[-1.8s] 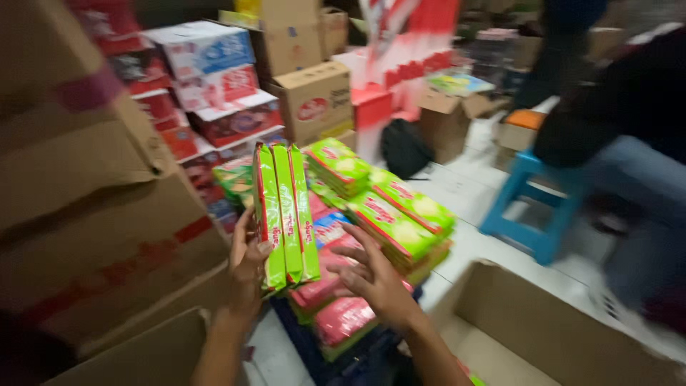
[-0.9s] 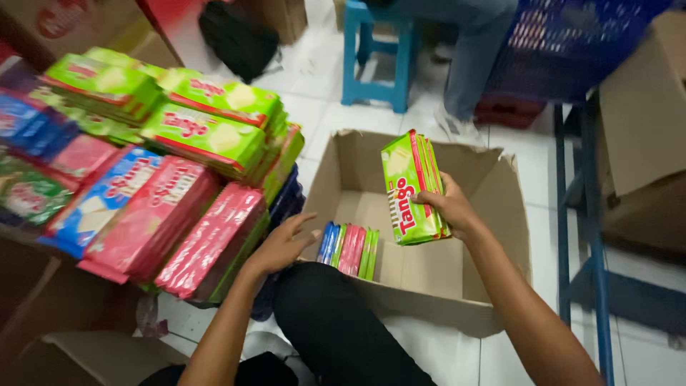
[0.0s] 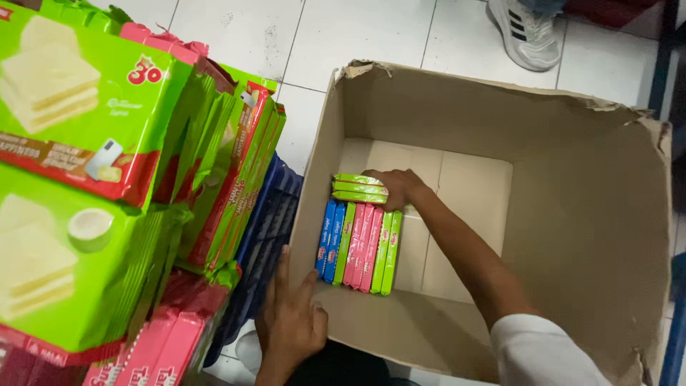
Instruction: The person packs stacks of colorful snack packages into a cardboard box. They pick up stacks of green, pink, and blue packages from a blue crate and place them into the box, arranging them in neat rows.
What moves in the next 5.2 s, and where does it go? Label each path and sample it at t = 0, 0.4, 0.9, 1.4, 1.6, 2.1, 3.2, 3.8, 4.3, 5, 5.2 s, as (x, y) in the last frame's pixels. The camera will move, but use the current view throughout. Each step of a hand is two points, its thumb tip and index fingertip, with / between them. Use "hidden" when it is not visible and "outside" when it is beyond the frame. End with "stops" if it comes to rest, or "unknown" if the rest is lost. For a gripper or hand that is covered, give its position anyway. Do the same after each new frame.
blue wafer pack stack: outside outside outside outside outside outside outside hidden outside (426, 169) (404, 160)
left hand: (317, 309)/(316, 271) (317, 311)/(315, 270) (316, 307)/(316, 272) (314, 310)/(308, 292) (317, 297)/(311, 282) outside outside unknown
right hand: (375, 211)/(363, 177) (347, 201)/(353, 177) (343, 209)/(351, 176) (349, 219)/(351, 191) (348, 223)/(345, 221) outside outside unknown

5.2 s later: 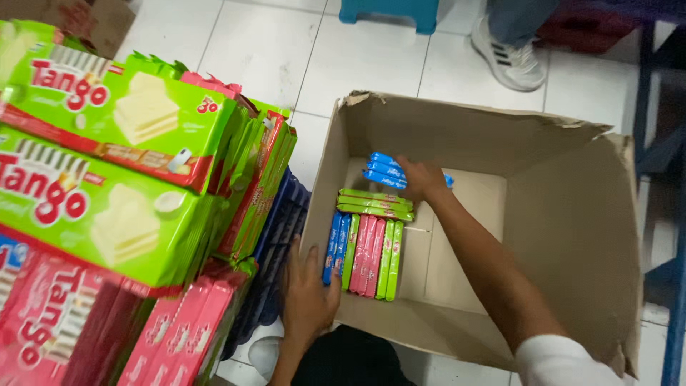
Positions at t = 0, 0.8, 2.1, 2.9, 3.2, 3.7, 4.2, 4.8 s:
blue wafer pack stack: (403, 175) (374, 182) stops
left hand: (333, 271)/(317, 247) (336, 273)/(317, 245) (329, 275)/(320, 258) outside outside outside outside unknown
right hand: (399, 192)/(395, 159) (349, 189)/(361, 165) (343, 243)/(342, 224) outside (112, 361)/(121, 354) (93, 367)/(105, 362) (116, 347)/(126, 347) outside

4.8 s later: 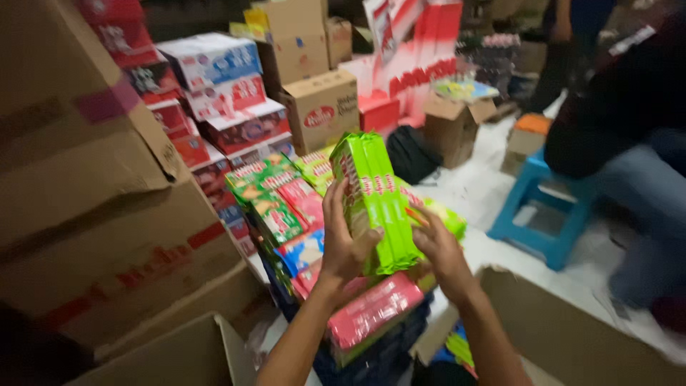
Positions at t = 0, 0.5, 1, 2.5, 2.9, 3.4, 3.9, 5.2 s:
green wafer pack stack: (375, 204) (508, 292) (569, 363) (496, 329) stops
left hand: (381, 232)/(348, 180) (474, 316)/(459, 271) (451, 351)/(453, 335) (456, 337)/(451, 314) (455, 336)/(450, 314) (455, 339)/(449, 316) (457, 337)/(451, 315) (449, 336)/(453, 320)
right hand: (411, 233)/(412, 204) (508, 297)/(524, 259) (552, 372)/(566, 349) (515, 337)/(525, 341) (502, 332)/(532, 341) (501, 344)/(518, 355) (498, 343)/(505, 350) (509, 319)/(506, 325)

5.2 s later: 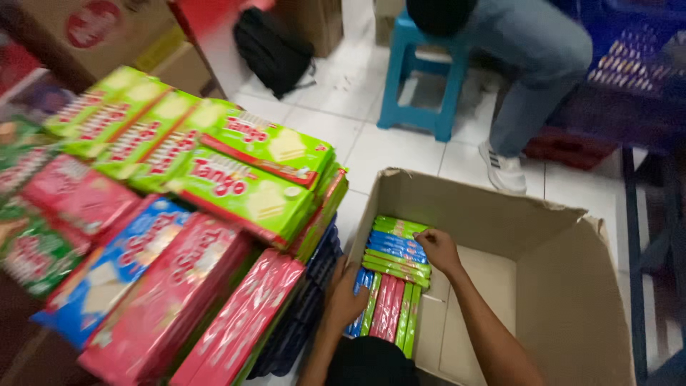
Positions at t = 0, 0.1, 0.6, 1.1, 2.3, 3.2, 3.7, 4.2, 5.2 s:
green coconut wafer pack stack: (241, 193) (241, 193) (241, 193) (245, 196) (145, 248) (487, 271) (476, 314) (462, 332) (466, 317)
left hand: (362, 289)/(362, 268) (364, 289)/(366, 271) (304, 324)/(296, 296) (305, 216)/(305, 189) (192, 318)/(92, 163) (368, 301)/(368, 285) (354, 312)/(358, 290) stops
right hand: (417, 239)/(416, 244) (410, 234)/(407, 243) (346, 276)/(346, 275) (326, 290)/(331, 295) (348, 281)/(316, 269) (491, 274)/(517, 241) (465, 317)/(482, 281) (465, 352)/(449, 309) (470, 333)/(453, 302)

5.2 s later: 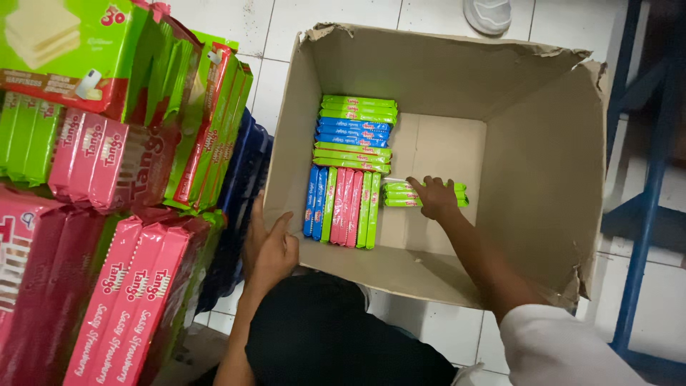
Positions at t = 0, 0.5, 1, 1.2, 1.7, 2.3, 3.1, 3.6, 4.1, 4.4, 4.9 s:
green coconut wafer pack stack: (424, 194) (419, 193) (418, 192) (418, 192) (418, 208) (406, 246) (415, 248) stops
green and red wafer pack stack: (75, 56) (75, 56) (75, 56) (75, 56) (75, 56) (75, 56) (75, 56) (75, 56) (54, 56) (15, 37) (95, 164)
left hand: (286, 236)/(290, 217) (287, 235)/(291, 216) (287, 235)/(291, 216) (287, 235)/(291, 217) (285, 234)/(290, 217) (286, 236)/(289, 219) (281, 230)/(294, 216) (19, 219)/outside (45, 108)/outside (31, 98)/outside (117, 277)/outside
right hand: (428, 209)/(412, 181) (419, 207)/(408, 180) (407, 207)/(399, 176) (407, 208)/(398, 174) (419, 226)/(404, 197) (381, 258)/(384, 226) (337, 237)/(322, 208) (208, 296)/(203, 300) (194, 287)/(205, 289) (190, 287)/(201, 288) (221, 364)/(328, 189)

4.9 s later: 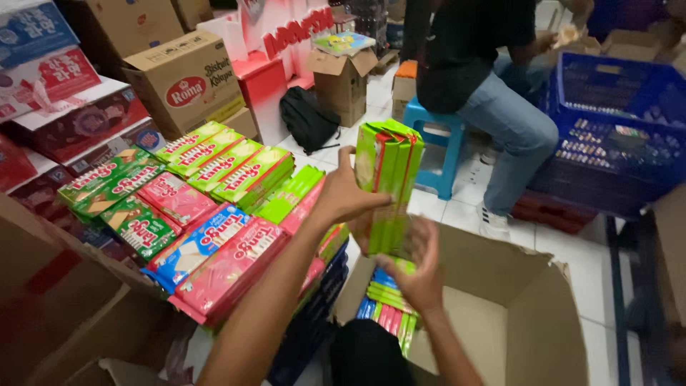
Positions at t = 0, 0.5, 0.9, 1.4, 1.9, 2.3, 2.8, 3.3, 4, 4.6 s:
green and red wafer pack stack: (386, 189) (460, 268) (472, 320) (450, 352) (450, 359) (449, 356) (456, 357) stops
pink wafer pack stack: (311, 277) (311, 277) (311, 277) (311, 277) (311, 277) (311, 277) (311, 277) (311, 277) (288, 282) (304, 264)
left hand: (393, 199)/(358, 152) (413, 274)/(405, 256) (364, 323)/(364, 313) (358, 327)/(364, 316) (360, 324)/(365, 315) (360, 322)/(364, 314) (358, 324)/(359, 316) (347, 343)/(354, 332) (298, 308)/(286, 260) (303, 280)/(275, 234)
right hand: (375, 259)/(419, 218) (457, 288)/(482, 248) (470, 333)/(470, 298) (455, 369)/(439, 336) (438, 385)/(434, 342) (436, 385)/(434, 339) (440, 309)/(437, 293) (350, 256)/(352, 251) (341, 267)/(345, 263) (354, 258)/(355, 249)

